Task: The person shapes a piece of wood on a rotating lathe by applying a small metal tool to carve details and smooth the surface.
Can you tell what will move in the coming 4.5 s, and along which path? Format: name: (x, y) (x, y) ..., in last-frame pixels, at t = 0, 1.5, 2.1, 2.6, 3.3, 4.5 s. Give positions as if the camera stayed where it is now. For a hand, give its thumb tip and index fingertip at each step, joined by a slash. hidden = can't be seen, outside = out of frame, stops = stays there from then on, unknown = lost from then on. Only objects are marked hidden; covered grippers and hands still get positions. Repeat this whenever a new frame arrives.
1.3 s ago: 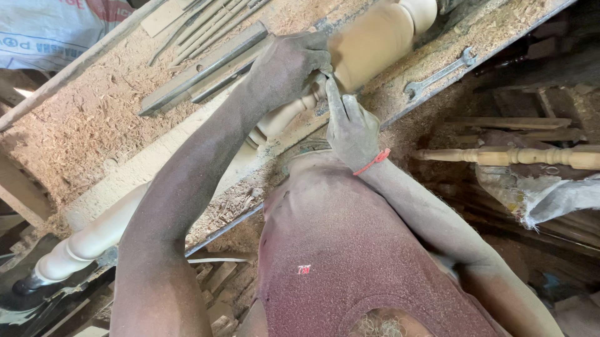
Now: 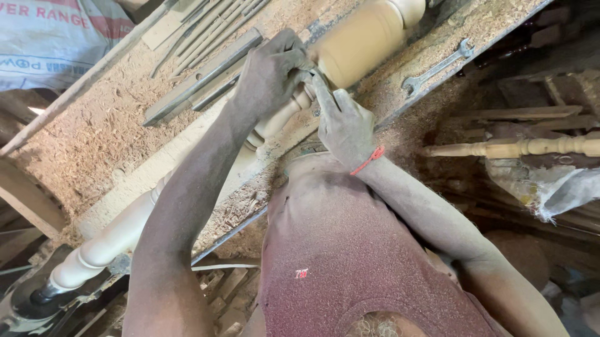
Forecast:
small flat dark shaping tool: (312, 75) (319, 73) (317, 68) (328, 78) (442, 132) (431, 44)
left hand: (309, 68)/(309, 68) (317, 70)/(313, 68) (311, 64)/(309, 60) (314, 73)/(321, 54) (316, 112)/(303, 44) (331, 86)/(303, 51)
right hand: (326, 109)/(317, 74) (329, 110)/(328, 78) (325, 104)/(325, 71) (342, 103)/(343, 77) (439, 152)/(457, 132) (444, 69)/(439, 42)

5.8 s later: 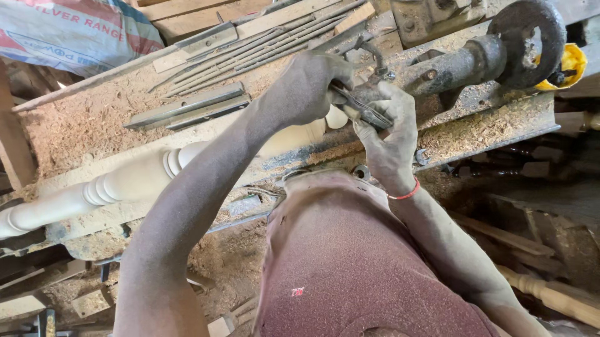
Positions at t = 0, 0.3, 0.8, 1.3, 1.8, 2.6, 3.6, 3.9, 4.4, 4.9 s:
small flat dark shaping tool: (361, 107) (358, 114) (334, 126) (334, 127) (330, 128) (328, 127) (324, 121) (325, 121) (334, 115) (340, 113)
left hand: (339, 93)/(342, 89) (335, 86)/(335, 89) (312, 102)/(315, 107) (329, 99)/(330, 98) (327, 103)/(330, 101) (320, 104)/(329, 98) (315, 98)/(318, 93) (317, 99)/(316, 92) (317, 91)/(318, 89) (330, 97)/(331, 81)
right hand: (357, 120)/(382, 89) (358, 127)/(357, 122) (346, 144)/(344, 118) (341, 143)/(340, 114) (338, 140)/(334, 117) (340, 142)/(332, 122) (343, 143)/(341, 137) (342, 141)/(338, 133) (338, 130)/(334, 115) (341, 127)/(345, 124)

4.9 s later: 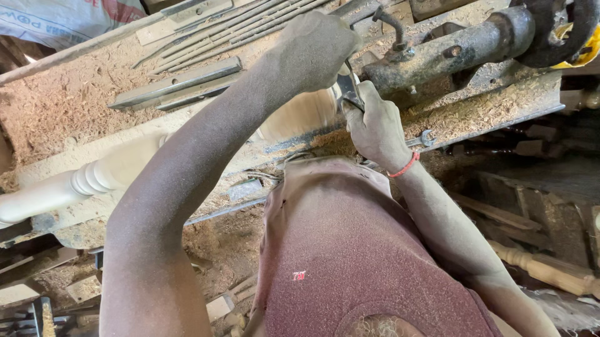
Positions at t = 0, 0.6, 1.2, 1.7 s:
right hand: (349, 103)/(354, 100) (341, 103)/(349, 92) (339, 107)/(351, 77) (344, 112)/(353, 74)

